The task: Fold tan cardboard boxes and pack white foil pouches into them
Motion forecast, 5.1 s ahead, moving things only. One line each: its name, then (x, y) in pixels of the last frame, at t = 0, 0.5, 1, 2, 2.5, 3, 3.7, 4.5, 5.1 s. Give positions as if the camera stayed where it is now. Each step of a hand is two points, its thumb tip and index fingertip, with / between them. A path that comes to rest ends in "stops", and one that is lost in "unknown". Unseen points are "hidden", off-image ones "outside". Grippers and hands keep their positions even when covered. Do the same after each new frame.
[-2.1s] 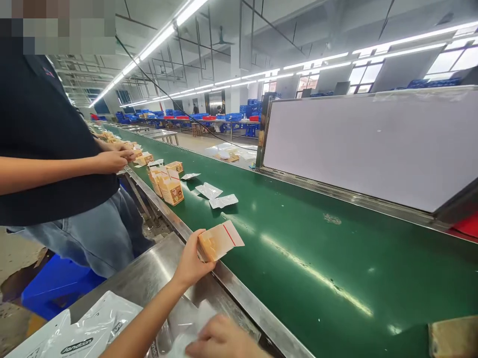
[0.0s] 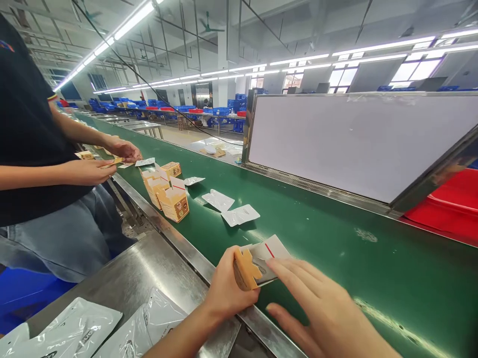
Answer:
tan cardboard box: (175, 203) (175, 203) (192, 211) (238, 242) (248, 250) (274, 276) (431, 337) hidden hidden
white foil pouch: (240, 215) (240, 215) (240, 215) (266, 239) (290, 250) hidden hidden hidden hidden
tan cardboard box: (161, 192) (161, 192) (161, 192) (161, 192) (161, 192) (161, 192) (215, 229) (251, 259) (351, 277)
white foil pouch: (218, 200) (218, 200) (218, 200) (218, 200) (218, 200) (218, 200) (218, 200) (271, 254) hidden
left hand: (255, 291)/(249, 257) (229, 256)/(221, 241) (197, 224)/(179, 217) (232, 263)/(224, 237) (240, 268)/(235, 238) (256, 287)/(257, 252) (220, 240)/(194, 225) (241, 272)/(238, 246) (255, 275)/(240, 251)

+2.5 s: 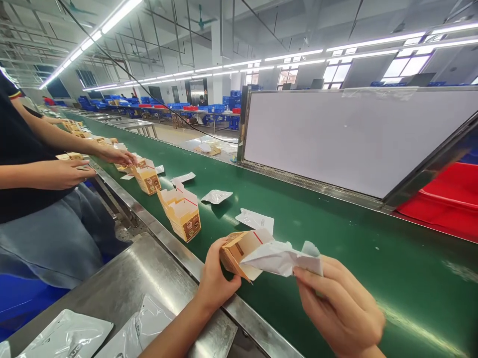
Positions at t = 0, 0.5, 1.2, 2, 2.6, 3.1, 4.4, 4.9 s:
tan cardboard box: (241, 255) (268, 280) (425, 337) hidden hidden hidden hidden hidden
tan cardboard box: (184, 219) (184, 219) (209, 232) (244, 264) (345, 278) (439, 310) hidden hidden
white foil pouch: (255, 221) (255, 221) (255, 221) (262, 262) hidden hidden hidden hidden
tan cardboard box: (172, 201) (172, 201) (172, 201) (172, 201) (172, 201) (235, 241) (297, 270) (349, 281)
white foil pouch: (217, 197) (217, 197) (217, 197) (217, 197) (217, 197) (217, 197) (321, 265) hidden
tan cardboard box: (147, 178) (147, 178) (147, 178) (147, 178) (147, 178) (147, 178) (147, 178) (209, 215)
left hand: (234, 271)/(229, 240) (251, 290)/(252, 254) (214, 242)/(187, 227) (235, 275)/(231, 249) (249, 278)/(234, 254) (243, 260)/(214, 235) (262, 292)/(258, 256) (216, 230)/(192, 212)
right hand: (296, 264)/(291, 273) (267, 319)/(254, 300) (369, 272)/(370, 259) (281, 265)/(265, 267) (348, 290)/(338, 289) (306, 242)/(305, 229) (309, 285)/(295, 283) unknown

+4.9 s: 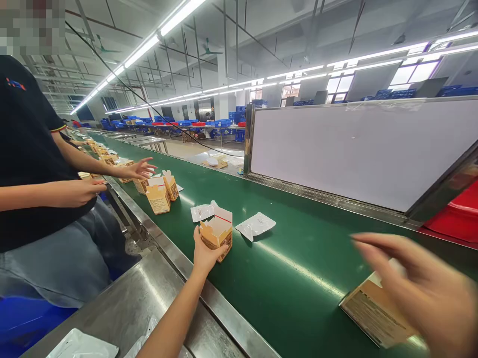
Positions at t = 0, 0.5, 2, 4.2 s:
tan cardboard box: (217, 232) (241, 258) hidden hidden
tan cardboard box: (170, 186) (170, 186) (170, 186) (265, 266)
white foil pouch: (202, 212) (202, 212) (202, 212) (292, 254)
left hand: (224, 246)/(200, 227) (238, 281)/(231, 251) (198, 250)/(196, 248) (257, 285)/(249, 255)

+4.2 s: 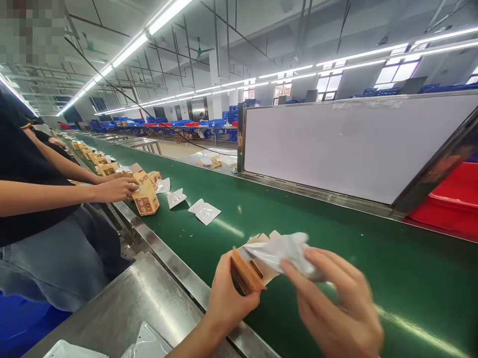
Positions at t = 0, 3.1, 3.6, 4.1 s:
tan cardboard box: hidden (169, 248) (169, 248) (203, 238)
white foil pouch: (204, 211) (236, 257) (224, 296) (245, 279)
right hand: (315, 286)/(291, 271) (255, 245)/(249, 240) (250, 271)/(245, 264) (287, 249)/(286, 240)

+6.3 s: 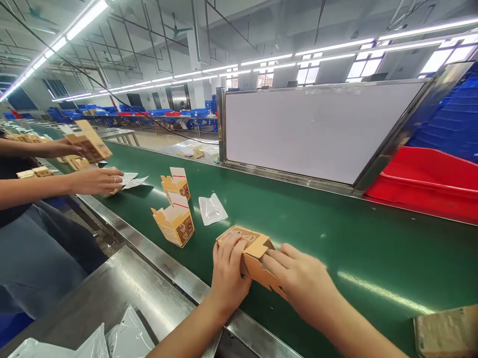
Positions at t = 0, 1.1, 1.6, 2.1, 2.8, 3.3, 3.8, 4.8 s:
tan cardboard box: (175, 223) (175, 223) (205, 239) (212, 252) hidden hidden hidden hidden
white foil pouch: (212, 209) (212, 209) (235, 217) (224, 256) hidden hidden hidden hidden
tan cardboard box: (176, 185) (176, 185) (176, 185) (176, 185) (176, 185) (235, 206) (197, 239) (203, 242)
white foil pouch: (137, 182) (137, 182) (137, 182) (137, 182) (137, 182) (137, 182) (137, 182) (217, 238)
left hand: (244, 261)/(245, 240) (198, 257)/(165, 240) (210, 258)/(194, 236) (213, 267)/(199, 239) (257, 261)/(237, 231) (244, 222)/(224, 210) (197, 265)/(187, 241) (204, 257)/(185, 235)

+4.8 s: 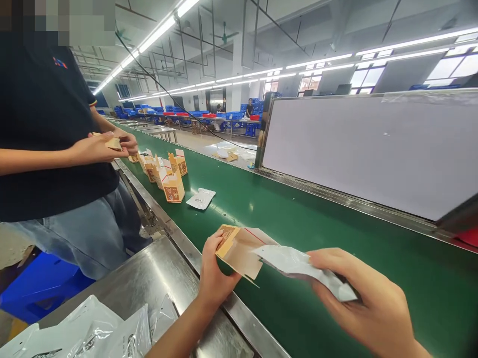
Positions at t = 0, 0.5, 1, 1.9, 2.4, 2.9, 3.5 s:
tan cardboard box: (240, 251) (248, 264) (265, 286) hidden hidden hidden hidden
white foil pouch: (302, 268) (400, 344) (393, 350) hidden hidden hidden hidden
tan cardboard box: (173, 186) (173, 186) (173, 186) (173, 186) (195, 203) (227, 234) (259, 289)
white foil pouch: (201, 199) (201, 199) (201, 199) (201, 199) (201, 199) (251, 212) (274, 306)
left hand: (240, 266)/(225, 239) (247, 273)/(230, 248) (252, 297)/(240, 258) (265, 287)/(253, 258) (210, 210)/(184, 208) (228, 251)/(215, 225) (250, 290)/(252, 258)
right hand: (321, 273)/(312, 268) (378, 331)/(383, 323) (387, 346)/(385, 339) unknown

